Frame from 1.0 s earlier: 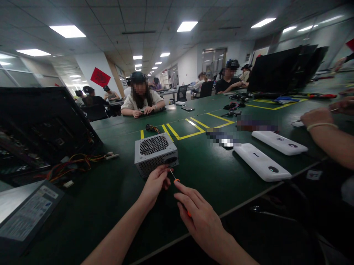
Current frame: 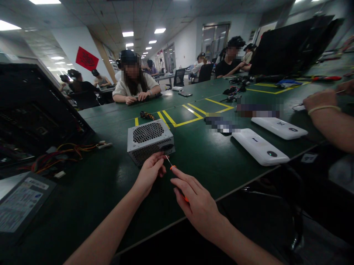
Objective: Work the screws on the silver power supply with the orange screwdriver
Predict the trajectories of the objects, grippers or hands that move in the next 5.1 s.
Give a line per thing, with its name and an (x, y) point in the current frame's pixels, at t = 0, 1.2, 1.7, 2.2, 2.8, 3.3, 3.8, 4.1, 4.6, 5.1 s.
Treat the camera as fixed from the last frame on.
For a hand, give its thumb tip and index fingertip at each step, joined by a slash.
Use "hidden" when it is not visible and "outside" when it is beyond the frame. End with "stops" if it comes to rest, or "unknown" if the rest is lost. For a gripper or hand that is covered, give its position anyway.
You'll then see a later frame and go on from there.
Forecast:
orange and black screwdriver: (178, 178) (181, 189) (181, 189) (180, 189) (183, 183) (185, 184) (187, 185) (187, 181) (184, 175) (179, 179)
left hand: (166, 158)/(167, 153) (162, 157)/(161, 155) (160, 157)/(161, 150) (162, 157)/(163, 152) (162, 157)/(165, 154) (161, 156)/(164, 159) (164, 157)/(166, 162) (163, 156)/(168, 157) (165, 157)/(167, 152) (166, 157)/(168, 152)
right hand: (178, 189)/(170, 182) (185, 200)/(174, 196) (185, 202)/(175, 198) (184, 198)/(173, 188) (190, 194)/(176, 184) (193, 196)/(177, 186) (193, 195)/(178, 186) (192, 188)/(178, 179) (186, 181)/(175, 172) (180, 186)/(170, 172)

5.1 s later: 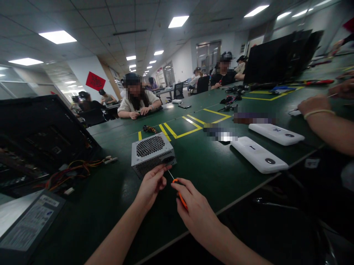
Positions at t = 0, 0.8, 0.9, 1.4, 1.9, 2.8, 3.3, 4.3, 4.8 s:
left hand: (167, 170)/(168, 165) (165, 170)/(168, 165) (166, 170)/(168, 165) (163, 172)/(165, 167) (161, 165)/(158, 154) (161, 165)/(158, 155) (161, 165)/(158, 155) (160, 165)/(158, 155) (162, 165)/(158, 152)
right hand: (181, 198)/(170, 184) (179, 195)/(171, 183) (178, 193)/(173, 181) (176, 187)/(174, 182) (174, 184)/(171, 188) (173, 183)/(167, 189) (173, 180)/(170, 188) stops

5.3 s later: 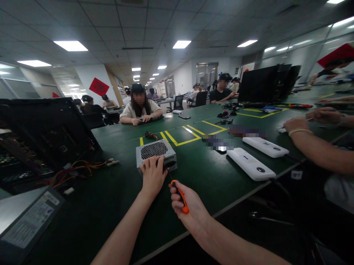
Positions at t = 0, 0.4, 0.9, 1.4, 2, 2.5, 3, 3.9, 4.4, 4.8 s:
orange and black screwdriver: (178, 191) (178, 193) (178, 195) (186, 192) (181, 191) (181, 191) (173, 186) (171, 186) (178, 189) (176, 190)
left hand: (165, 168)/(163, 156) (164, 169)/(163, 156) (164, 168)/(163, 157) (163, 169)/(163, 156) (165, 169)/(167, 170) (166, 169)/(167, 169) (166, 170)/(168, 171) (163, 167)/(166, 158) (160, 168)/(163, 158) (162, 167)/(163, 164)
right hand: (176, 183)/(174, 185) (173, 188)/(175, 185) (175, 182)/(177, 181) (181, 183)/(180, 181) (178, 184)/(178, 182) (177, 185)/(178, 181) (172, 192)/(161, 186) (169, 201)/(167, 202) (178, 202)/(177, 199) (176, 198)/(174, 197)

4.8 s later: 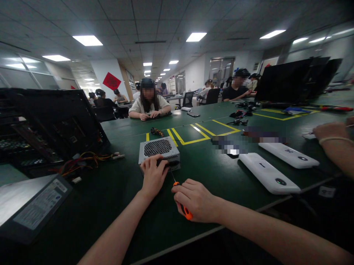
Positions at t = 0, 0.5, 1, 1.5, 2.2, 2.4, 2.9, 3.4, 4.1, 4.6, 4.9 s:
orange and black screwdriver: (179, 194) (178, 195) (177, 196) (175, 195) (168, 198) (169, 197) (175, 196) (178, 195) stops
right hand: (178, 203)/(177, 201) (177, 206)/(176, 203) (175, 206)/(171, 200) (170, 225)/(170, 206) (171, 229)/(159, 207) (171, 230)/(166, 209) (173, 216)/(174, 210) (173, 213)/(176, 209) (173, 204)/(172, 200) (170, 213)/(173, 206) (176, 204)/(175, 203)

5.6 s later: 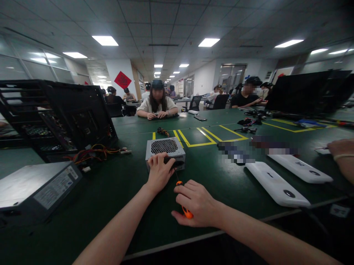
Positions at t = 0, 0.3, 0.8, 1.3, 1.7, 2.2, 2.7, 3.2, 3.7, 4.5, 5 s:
left hand: (173, 168)/(174, 161) (174, 166)/(175, 162) (173, 166)/(174, 162) (173, 167)/(174, 158) (172, 166)/(172, 155) stops
right hand: (174, 212)/(180, 205) (179, 204)/(177, 202) (180, 201)/(177, 198) (179, 199)/(175, 197) (178, 207)/(174, 202) (177, 209)/(175, 201) (174, 217)/(173, 201) (178, 213)/(173, 202) (175, 215)/(173, 202) (177, 211)/(176, 205) (172, 217)/(175, 204)

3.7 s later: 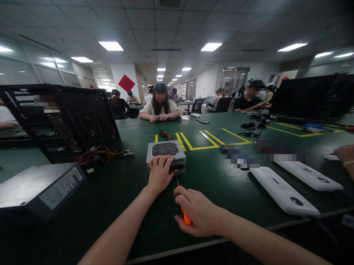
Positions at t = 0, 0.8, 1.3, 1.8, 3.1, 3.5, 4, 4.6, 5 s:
right hand: (178, 220)/(176, 207) (180, 216)/(179, 210) (175, 222)/(177, 208) (180, 213)/(175, 204) (181, 207)/(181, 204) (178, 208)/(176, 207) (184, 208)/(178, 198) (182, 204)/(180, 203) (182, 204)/(178, 203)

